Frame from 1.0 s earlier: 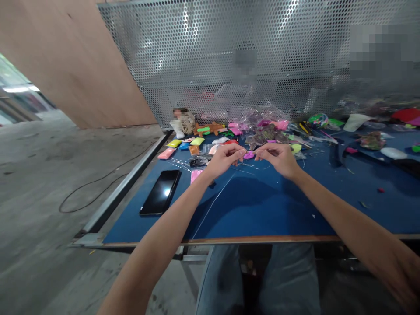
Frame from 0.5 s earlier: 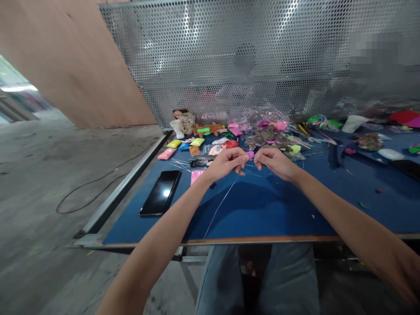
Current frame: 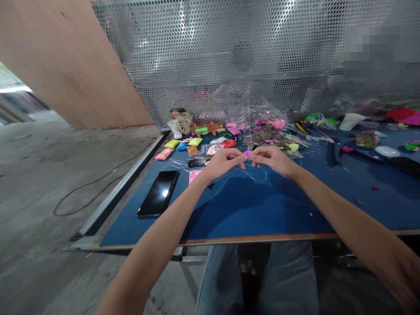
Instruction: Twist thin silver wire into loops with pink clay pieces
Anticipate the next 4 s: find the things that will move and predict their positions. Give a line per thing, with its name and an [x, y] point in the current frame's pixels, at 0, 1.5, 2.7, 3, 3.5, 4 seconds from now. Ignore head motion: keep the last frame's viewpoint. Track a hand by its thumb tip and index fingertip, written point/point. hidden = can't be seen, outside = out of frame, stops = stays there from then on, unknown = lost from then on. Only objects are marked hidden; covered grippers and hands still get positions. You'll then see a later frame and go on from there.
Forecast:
thin silver wire: [249, 168] [247, 172] [250, 162] [248, 168] [224, 152] [219, 155]
left hand: [248, 157]/[247, 163] [247, 156]/[250, 167] [251, 155]/[248, 161] [250, 154]/[250, 161] [223, 138]/[222, 144] [221, 141]/[219, 146]
right hand: [251, 158]/[251, 161] [258, 160]/[252, 163] [255, 159]/[254, 165] [255, 155]/[250, 156] [262, 153]/[255, 148] [263, 157]/[258, 154]

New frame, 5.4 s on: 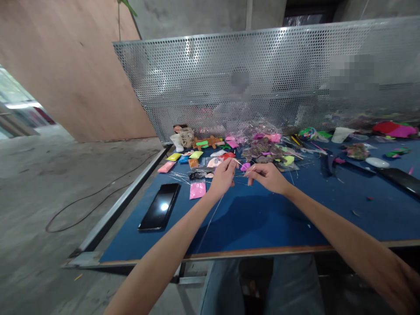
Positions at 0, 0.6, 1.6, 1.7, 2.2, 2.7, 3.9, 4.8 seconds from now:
thin silver wire: [232, 171] [229, 168] [234, 180] [234, 180] [234, 181] [235, 182] [241, 183] [232, 177]
left hand: [239, 159]/[238, 169] [234, 159]/[238, 165] [245, 167]/[245, 169] [245, 167]/[245, 168] [246, 167]/[244, 165] [249, 170]/[249, 168] [246, 171]/[249, 174] [241, 167]/[243, 168]
right hand: [247, 175]/[247, 179] [245, 173]/[246, 162] [249, 169]/[249, 172] [249, 170]/[249, 173] [252, 167]/[250, 171] [262, 159]/[262, 164] [249, 167]/[248, 169] [250, 167]/[249, 169]

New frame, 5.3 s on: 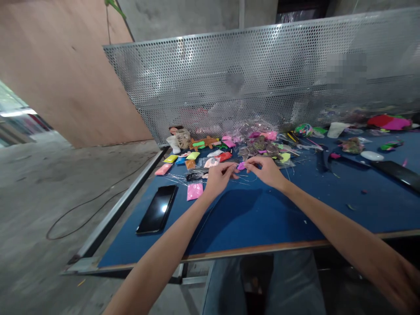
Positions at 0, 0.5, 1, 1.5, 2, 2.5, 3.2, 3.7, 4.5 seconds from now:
thin silver wire: [233, 172] [243, 176] [248, 180] [244, 177] [245, 180] [239, 171] [237, 183] [238, 182] [227, 182]
left hand: [236, 166]/[239, 166] [243, 170]/[243, 173] [241, 172]/[242, 167] [241, 170]/[243, 167] [244, 176]/[246, 179] [237, 168]/[241, 172] [239, 174]/[243, 178] [245, 174]/[246, 173] [232, 164]/[236, 162]
right hand: [245, 165]/[244, 168] [247, 165]/[246, 167] [247, 166]/[249, 167] [248, 163]/[250, 166] [255, 161]/[248, 154] [269, 153]/[278, 132] [248, 172]/[242, 167] [249, 167]/[245, 169] [242, 175]/[237, 170]

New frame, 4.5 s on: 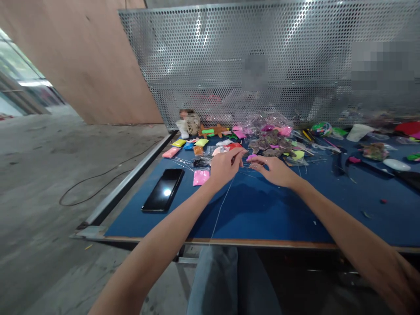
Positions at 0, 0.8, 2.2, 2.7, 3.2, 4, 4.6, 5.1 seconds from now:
thin silver wire: [235, 172] [241, 160] [246, 166] [241, 159] [241, 165] [233, 163] [246, 170] [238, 165]
left hand: [243, 153]/[247, 152] [245, 151]/[249, 152] [249, 157]/[251, 161] [242, 150]/[245, 155] [247, 151]/[250, 154] [235, 143]/[240, 148] [251, 153]/[253, 161] [241, 149]/[244, 153]
right hand: [252, 166]/[247, 161] [273, 169]/[256, 172] [254, 167]/[255, 171] [259, 166]/[253, 167] [261, 156]/[253, 153] [260, 156]/[253, 157] [254, 159]/[252, 165] [254, 159]/[250, 161]

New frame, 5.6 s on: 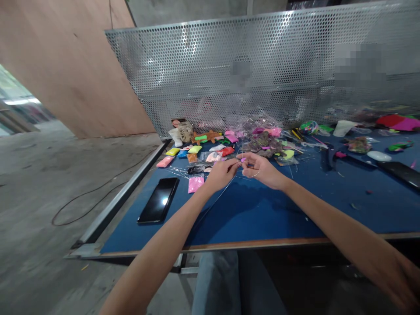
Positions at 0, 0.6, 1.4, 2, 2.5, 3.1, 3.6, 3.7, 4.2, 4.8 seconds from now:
thin silver wire: [238, 172] [239, 170] [246, 177] [235, 173] [236, 176] [236, 175] [239, 177] [239, 176] [243, 173] [240, 173]
left hand: [240, 164]/[242, 171] [244, 166]/[247, 173] [249, 175]/[250, 182] [238, 163]/[242, 168] [242, 169]/[243, 170] [239, 165]/[241, 168] [240, 165]/[242, 172] [241, 164]/[241, 172] [242, 168]/[241, 172] [240, 165]/[241, 166]
right hand: [242, 172]/[238, 158] [265, 173]/[247, 160] [257, 155]/[255, 160] [250, 159]/[250, 169] [244, 167]/[241, 165] [246, 162]/[245, 165] [247, 161]/[246, 166] [247, 160]/[246, 165] [249, 159]/[250, 162] [248, 160]/[245, 164]

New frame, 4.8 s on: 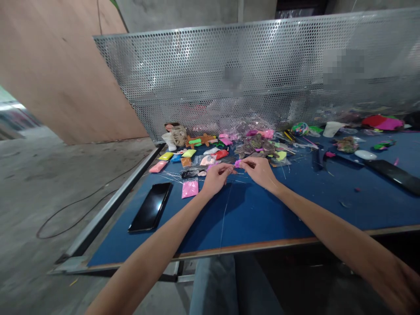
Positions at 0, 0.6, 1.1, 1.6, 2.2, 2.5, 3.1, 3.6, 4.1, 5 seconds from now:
thin silver wire: [234, 176] [245, 171] [242, 176] [250, 161] [252, 158] [250, 158] [247, 163] [247, 167] [246, 169] [251, 160]
left hand: [233, 168]/[235, 169] [234, 166]/[235, 169] [234, 170]/[235, 175] [231, 165]/[233, 161] [245, 176]/[246, 167] [253, 181]/[252, 173] [250, 180]/[249, 183] [239, 186]/[237, 191] [239, 187]/[235, 191] [232, 176]/[228, 177]
right hand: [241, 163]/[239, 167] [239, 165]/[241, 173] [242, 170]/[240, 170] [250, 161]/[250, 162] [249, 155]/[250, 156] [249, 155]/[249, 157] [249, 160]/[244, 156] [250, 170]/[238, 156] [249, 170]/[239, 160] [258, 164]/[252, 165]

